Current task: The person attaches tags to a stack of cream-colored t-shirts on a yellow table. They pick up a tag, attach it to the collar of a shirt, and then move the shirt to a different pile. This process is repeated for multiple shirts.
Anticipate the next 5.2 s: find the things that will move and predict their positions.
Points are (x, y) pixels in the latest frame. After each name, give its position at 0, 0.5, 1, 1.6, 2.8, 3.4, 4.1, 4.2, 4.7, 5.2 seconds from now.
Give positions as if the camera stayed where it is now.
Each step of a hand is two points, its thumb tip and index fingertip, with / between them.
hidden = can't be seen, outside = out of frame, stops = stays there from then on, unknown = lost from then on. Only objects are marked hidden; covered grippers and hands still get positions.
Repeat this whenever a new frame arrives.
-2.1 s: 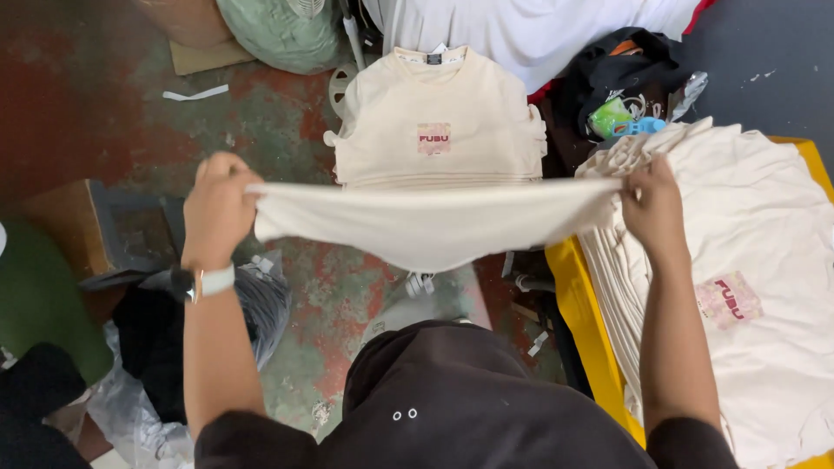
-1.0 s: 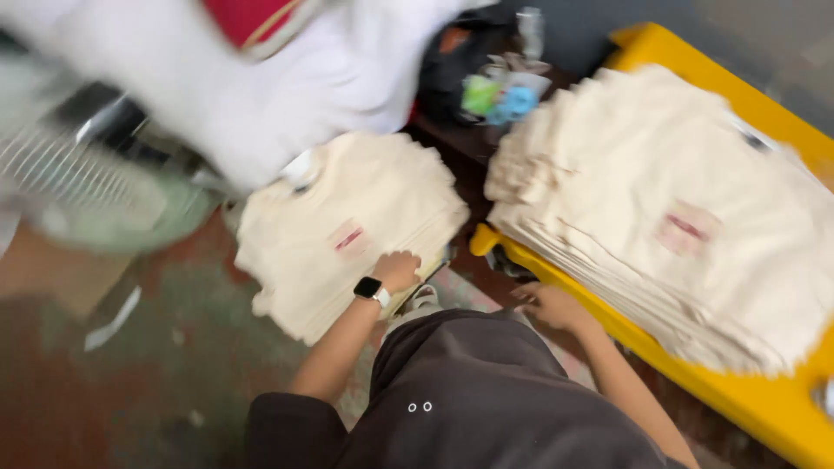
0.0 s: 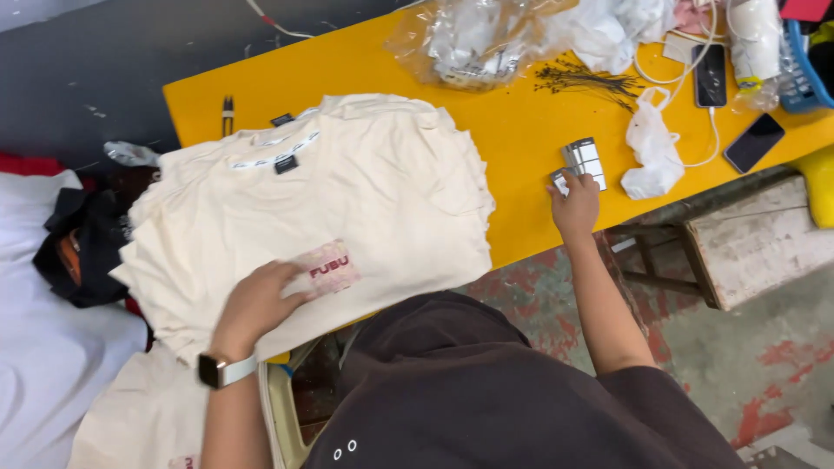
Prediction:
small barcode tag: (562, 181) (539, 184) (512, 190) (526, 191) (516, 180) (474, 198) (351, 209) (343, 211) (322, 212) (322, 221)
long black-and-white hang tag: (590, 165) (590, 165) (590, 165) (598, 166) (511, 209) (461, 226) (355, 236) (348, 238) (329, 240) (295, 240)
thin black string fastener: hidden hidden hidden hidden hidden hidden (382, 183) (363, 194) (324, 200) (324, 214)
left hand: (309, 295)/(307, 270) (536, 189)/(520, 192) (521, 185)/(514, 189) (527, 189)/(522, 189) (518, 186)/(515, 172) (476, 199)/(476, 185) (349, 211)/(337, 189) (341, 212)/(329, 192) (322, 212)/(310, 193) (322, 227)/(319, 211)
right hand: (549, 186)/(563, 174) (542, 190)/(551, 200) (590, 149)/(602, 135) (603, 144)/(606, 135) (652, 116)/(658, 125) (482, 133)/(450, 136) (374, 186)/(377, 175) (362, 194)/(356, 191) (324, 195)/(319, 198) (330, 210)/(322, 211)

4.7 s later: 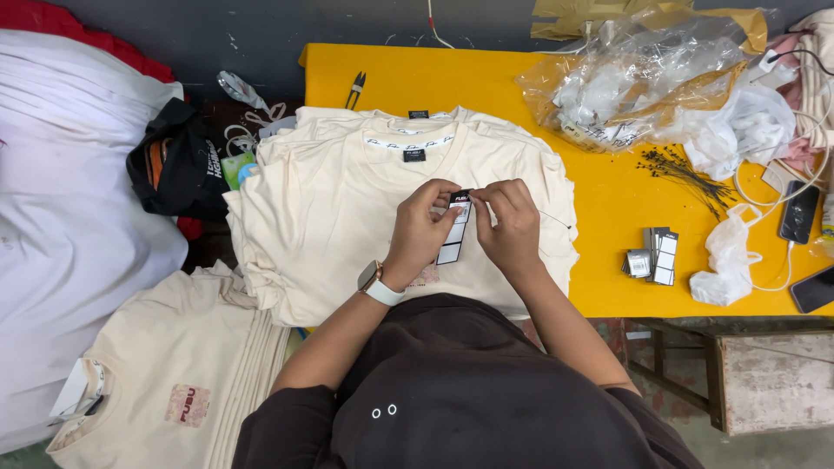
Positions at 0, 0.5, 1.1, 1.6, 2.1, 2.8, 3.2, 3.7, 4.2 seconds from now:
small barcode tag: (459, 207) (444, 214) (436, 210) (430, 207) (430, 207) (431, 197) (429, 200) (425, 187) (405, 181)
long black-and-white hang tag: (453, 234) (415, 223) (374, 210) (417, 226) (417, 226) (422, 224) (421, 220) (421, 215) (408, 204)
thin black string fastener: (474, 198) (446, 208) (435, 171) (428, 145) (421, 153) hidden hidden hidden (392, 156)
left hand: (459, 207)/(458, 187) (442, 220)/(446, 204) (431, 214)/(435, 216) (408, 166)/(412, 144) (413, 161)/(413, 159) (403, 232)/(426, 226) (415, 209)/(429, 208) (420, 204)/(430, 205) (392, 168)/(398, 163)
right hand: (476, 194)/(472, 195) (455, 207)/(450, 206) (436, 198)/(431, 197) (442, 151)/(437, 144) (428, 160)/(422, 141) (434, 166)/(428, 150) (396, 155)/(396, 150) (387, 151)/(386, 147) (405, 153)/(404, 154)

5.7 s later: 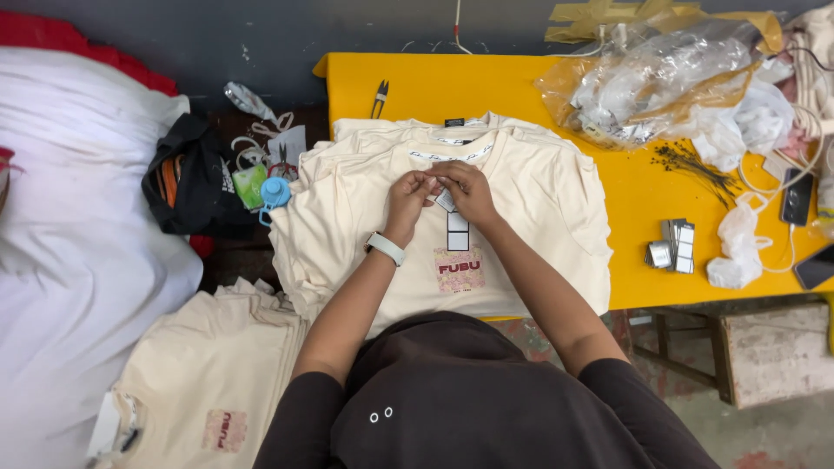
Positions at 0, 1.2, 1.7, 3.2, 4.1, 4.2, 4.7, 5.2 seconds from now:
cream FUBU t-shirt: (440, 237) (476, 266) (514, 387) outside (210, 421) (218, 414) (251, 396) (245, 404)
small barcode tag: (446, 199) (135, 454) stops
long black-and-white hang tag: (457, 227) (126, 387) stops
thin black string fastener: (434, 180) (458, 208) hidden hidden hidden hidden hidden hidden
left hand: (433, 180)/(434, 179) (362, 339)/(355, 346) outside outside outside outside outside (256, 443)/(243, 442)
right hand: (439, 176)/(429, 174) (614, 280)/(627, 282) (738, 224)/(746, 217) (264, 371)/(255, 382) (263, 352)/(263, 310) (267, 354)/(268, 312) (313, 304)/(307, 288) (312, 364)/(313, 337)

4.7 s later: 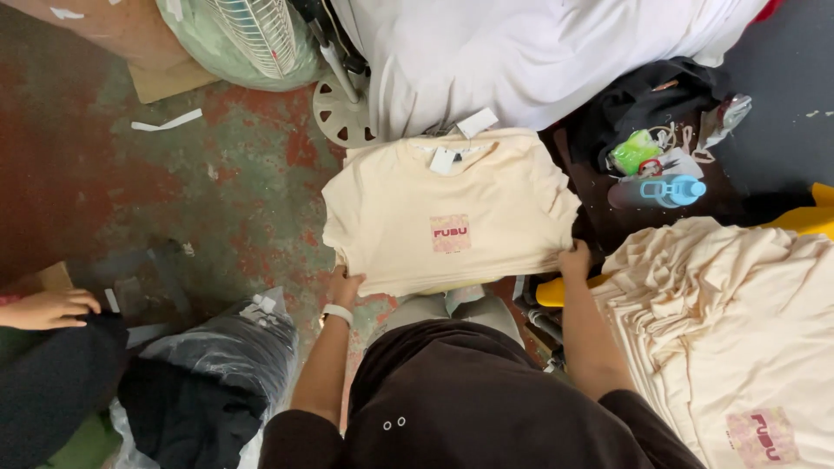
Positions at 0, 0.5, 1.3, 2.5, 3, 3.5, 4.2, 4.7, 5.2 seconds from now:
cream FUBU t-shirt: (450, 215) (449, 214) (478, 205) stops
cream FUBU t-shirt: (762, 384) (762, 384) (780, 411) (721, 382) stops
left hand: (372, 272)/(353, 265) (432, 243)/(427, 229) (708, 363)/(704, 353) outside outside outside outside outside outside
right hand: (560, 250)/(571, 238) (514, 271)/(531, 260) outside outside outside outside outside outside outside

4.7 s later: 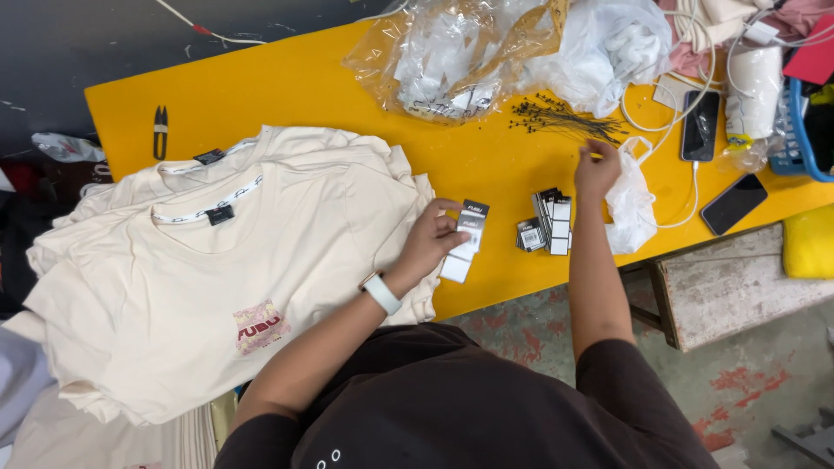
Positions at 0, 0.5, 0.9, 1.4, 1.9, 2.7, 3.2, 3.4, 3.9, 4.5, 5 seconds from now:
small barcode tag: (470, 224) (454, 237) (485, 281) (396, 327) (258, 343) hidden hidden hidden (231, 279) stops
long black-and-white hang tag: (461, 250) (448, 262) (427, 291) (390, 344) (274, 357) (196, 321) (157, 303) (166, 303) (238, 297) stops
thin black string fastener: hidden (607, 137) (554, 167) (441, 230) (294, 319) (238, 286) (229, 285) (231, 260) (235, 204) (228, 212) (224, 219)
left hand: (470, 238)/(462, 208) (453, 240)/(444, 214) (474, 280)/(487, 273) (396, 328)/(396, 300) (264, 335)/(251, 317) (213, 317)/(220, 296) (199, 310)/(212, 307) (209, 302)/(218, 301) (196, 248)/(192, 230) (213, 226)/(214, 220) (209, 238)/(210, 232)
right hand: (586, 147)/(590, 140) (604, 144)/(605, 143) (545, 231)/(534, 230) (439, 244)/(442, 236) (291, 327)/(288, 325) (238, 294)/(233, 299) (240, 278)/(235, 276) (241, 271)/(239, 272) (246, 205)/(229, 201) (239, 221)/(214, 207) (232, 225)/(218, 210)

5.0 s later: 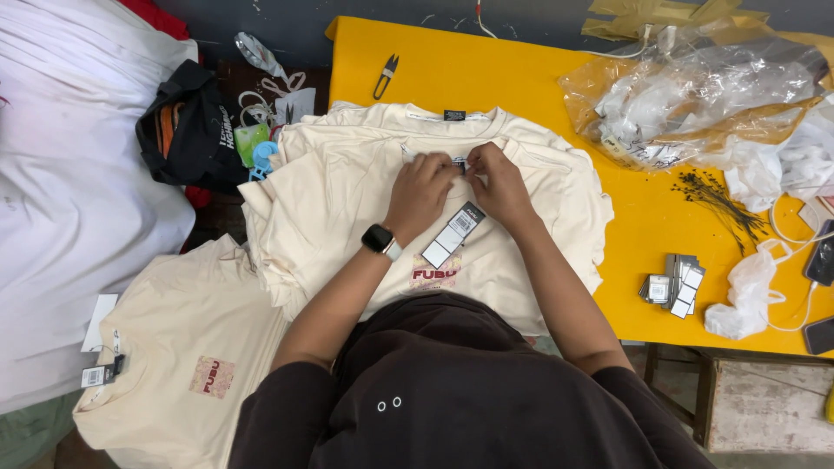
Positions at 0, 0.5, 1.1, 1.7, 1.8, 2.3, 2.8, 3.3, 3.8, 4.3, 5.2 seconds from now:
cream FUBU t-shirt: (433, 232) (433, 232) (433, 232) (433, 232) (433, 232) (433, 232) (433, 232) (439, 245) (466, 287) (346, 426) outside
small barcode tag: (467, 219) (465, 206) (444, 195) (439, 199) (439, 201) (437, 205) (440, 219) (440, 219) (440, 219) hidden hidden
long black-and-white hang tag: (450, 238) (445, 229) (440, 218) (437, 221) (435, 223) (432, 227) (428, 238) (428, 238) (428, 238) hidden hidden
thin black string fastener: (465, 169) (451, 170) (435, 170) (430, 177) (430, 178) (422, 181) (439, 188) (439, 188) hidden hidden hidden
left hand: (450, 181)/(458, 176) (469, 232)/(478, 233) (425, 179)/(424, 174) (423, 180)/(423, 177) (425, 182)/(425, 179) (418, 184)/(420, 182) (320, 169)/(298, 135) (304, 325)/(304, 316) (256, 358)/(236, 385) outside outside
right hand: (468, 177)/(470, 160) (459, 178)/(468, 158) (436, 163)/(438, 161) (430, 171)/(433, 172) (430, 173)/(433, 173) (419, 179)/(421, 180) (613, 308)/(612, 313) (594, 306)/(604, 314) (698, 288)/(716, 276) (568, 281)/(572, 270) (265, 258)/(186, 282)

